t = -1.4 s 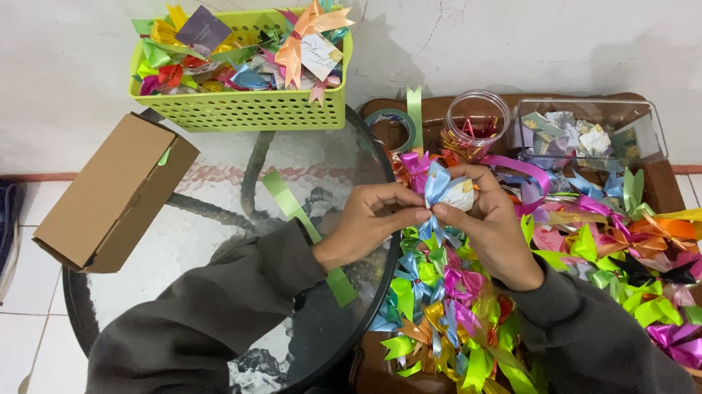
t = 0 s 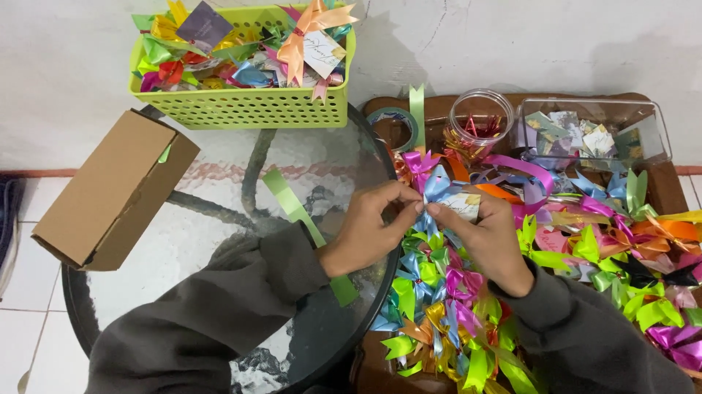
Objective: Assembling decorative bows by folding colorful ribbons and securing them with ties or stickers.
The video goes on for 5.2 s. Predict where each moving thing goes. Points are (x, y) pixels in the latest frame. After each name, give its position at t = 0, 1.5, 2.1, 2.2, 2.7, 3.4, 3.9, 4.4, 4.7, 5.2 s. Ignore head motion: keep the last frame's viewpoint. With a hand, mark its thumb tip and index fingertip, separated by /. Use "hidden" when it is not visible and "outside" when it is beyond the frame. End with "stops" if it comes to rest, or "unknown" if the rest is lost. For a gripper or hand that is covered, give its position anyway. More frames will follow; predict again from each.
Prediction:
right hand: (430, 210)/(437, 213) (425, 214)/(431, 217) (436, 206)/(437, 205) (436, 206)/(437, 205) (432, 210)/(433, 208) (430, 212)/(441, 194) (434, 209)/(436, 212) (429, 209)/(429, 224) (427, 206)/(430, 213) (418, 206)/(420, 212)

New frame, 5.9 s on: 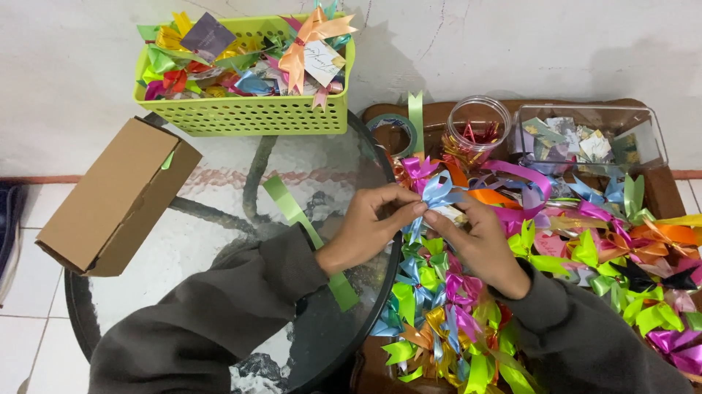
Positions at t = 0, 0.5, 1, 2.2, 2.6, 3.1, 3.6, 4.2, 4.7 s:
light blue ribbon bow with white tag: (433, 200) (431, 202) (425, 191) (185, 29) (196, 56) stops
left hand: (424, 202)/(433, 203) (418, 203)/(427, 203) (413, 195)/(419, 194) (165, 26)/(177, 29) (184, 50)/(182, 55) (190, 54)/(187, 71) (234, 57)/(250, 60) (440, 288)/(454, 265) (438, 285)/(445, 273)
right hand: (427, 217)/(420, 214) (418, 222)/(426, 246) (429, 215)/(427, 209) (458, 215)/(448, 187) (456, 216)/(444, 196) (466, 211)/(458, 190) (534, 170)/(530, 154) (586, 148)/(597, 152) (608, 146)/(607, 143)

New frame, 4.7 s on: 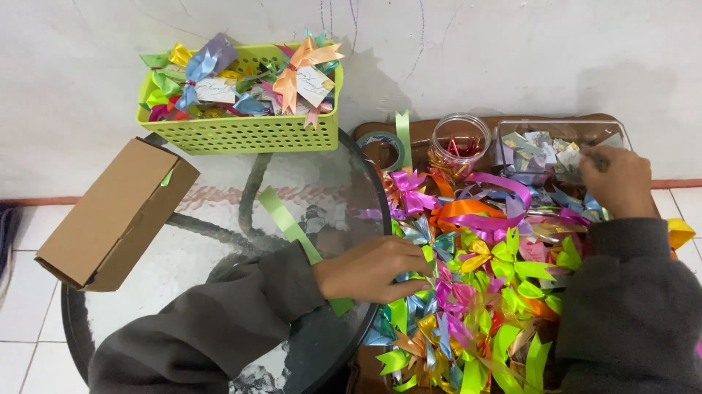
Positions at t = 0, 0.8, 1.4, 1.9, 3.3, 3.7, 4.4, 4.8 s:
small white and green paper tag: hidden hidden hidden (537, 152) (418, 220) (422, 237) (418, 236) (403, 213)
left hand: (427, 291)/(434, 280) (428, 289)/(430, 280) (428, 289)/(430, 280) (429, 266)/(438, 255) (408, 214)/(412, 224) (424, 238)/(425, 242) (425, 238)/(423, 244) (401, 216)/(400, 210)
right hand: (583, 157)/(583, 155) (578, 153)/(581, 150) (585, 145)/(592, 147) (557, 149)/(548, 150) (432, 247)/(429, 235) (429, 238)/(425, 229) (427, 235)/(419, 233) (451, 239)/(446, 236)

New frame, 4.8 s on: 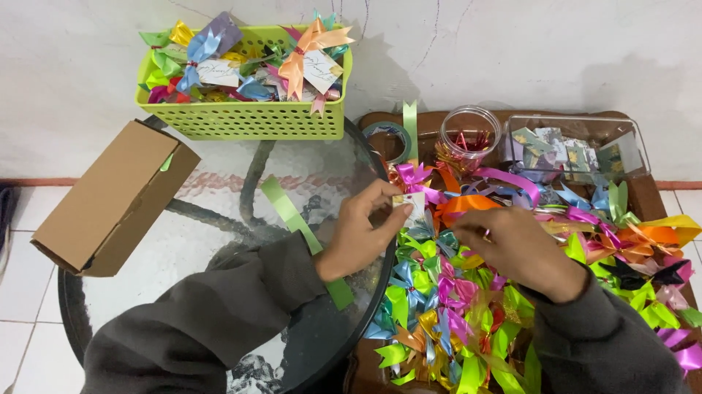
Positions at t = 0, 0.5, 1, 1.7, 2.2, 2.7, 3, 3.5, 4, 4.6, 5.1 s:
magenta ribbon bow: (416, 181) (416, 181) (416, 181) (421, 178) (415, 179) (427, 196) (436, 209) (435, 216) (441, 226) (435, 225) (433, 226)
small white and green paper tag: (409, 207) (404, 204) (394, 199) (393, 196) (388, 194) (381, 189) (386, 193) (399, 206) (402, 215) (407, 226) (408, 223)
left hand: (407, 210)/(406, 204) (403, 212)/(393, 216) (398, 201)/(389, 204) (401, 192)/(414, 192) (395, 192)/(408, 186) (402, 198)/(402, 179) (406, 198)/(411, 167) (407, 216)/(417, 197) (427, 236)/(428, 225) (420, 227)/(424, 221) (417, 224)/(421, 220)
right hand: (457, 235)/(452, 232) (442, 255)/(440, 240) (446, 238)/(443, 233) (427, 223)/(418, 213) (419, 230)/(418, 208) (459, 199)/(443, 189) (450, 212)/(447, 199) (449, 208)/(441, 203) (435, 225)/(430, 201) (436, 230)/(445, 183) (434, 234)/(439, 189)

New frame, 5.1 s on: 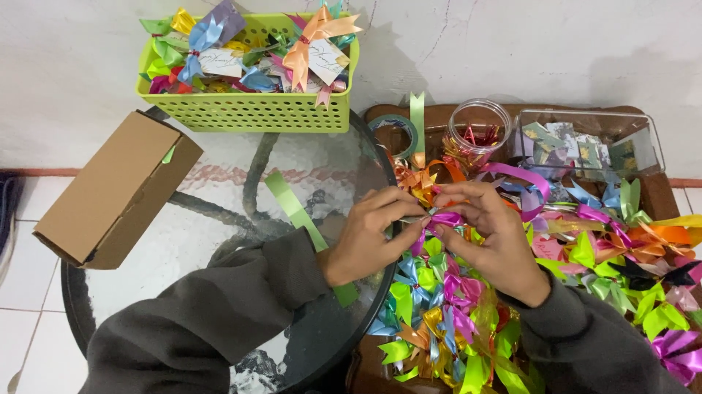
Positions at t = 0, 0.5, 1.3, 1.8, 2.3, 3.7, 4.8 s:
magenta ribbon bow: (442, 224) (444, 224) (446, 216) (443, 209) (445, 206) (431, 217) (432, 211)
small white and green paper tag: (414, 220) (416, 225) (403, 209) (400, 208) (401, 201) (433, 201) (427, 223)
left hand: (423, 221)/(427, 217) (427, 230)/(431, 223) (426, 211)/(431, 209) (423, 208)/(430, 204) (421, 205)/(428, 203) (419, 209)/(440, 208) (423, 208)/(445, 203)
right hand: (440, 232)/(447, 185) (441, 234)/(444, 190) (431, 236)/(442, 190) (424, 227)/(423, 219) (441, 221)/(433, 215) (440, 219)/(444, 216) (449, 216)/(447, 210)

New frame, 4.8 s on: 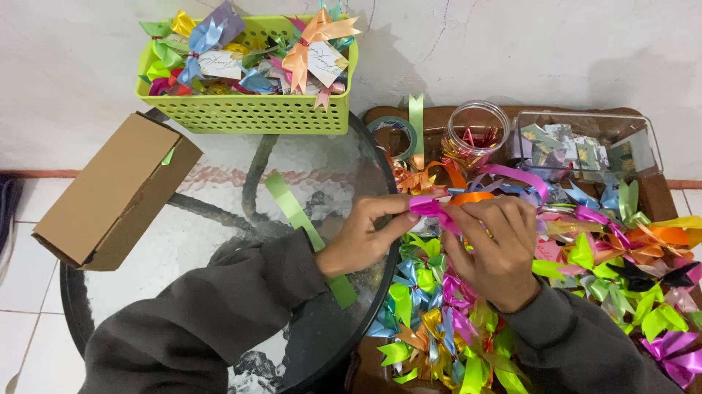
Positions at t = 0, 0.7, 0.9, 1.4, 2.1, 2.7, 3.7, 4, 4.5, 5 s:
magenta ribbon bow: (431, 211) (457, 196) (456, 197) (458, 199) (442, 199) (422, 216) (437, 215) (437, 217) (434, 229) (428, 231)
small white and green paper tag: (426, 223) (425, 219) (425, 216) (426, 217) (425, 219) (434, 201) (428, 230) (427, 232) (423, 247) (418, 249)
left hand: (422, 209)/(444, 203) (418, 207)/(429, 192) (415, 203)/(423, 189) (415, 211)/(425, 198) (416, 207)/(428, 201) (400, 203)/(431, 196) (430, 221)/(431, 197) (430, 224)/(431, 206) (434, 229)/(438, 224) (429, 230)/(430, 232)
right hand: (448, 217)/(446, 211) (456, 207)/(448, 219) (455, 207)/(448, 217) (448, 211)/(450, 219) (442, 214)/(450, 206) (448, 215)/(432, 208) (436, 227)/(443, 215) (433, 226)/(437, 215) stops

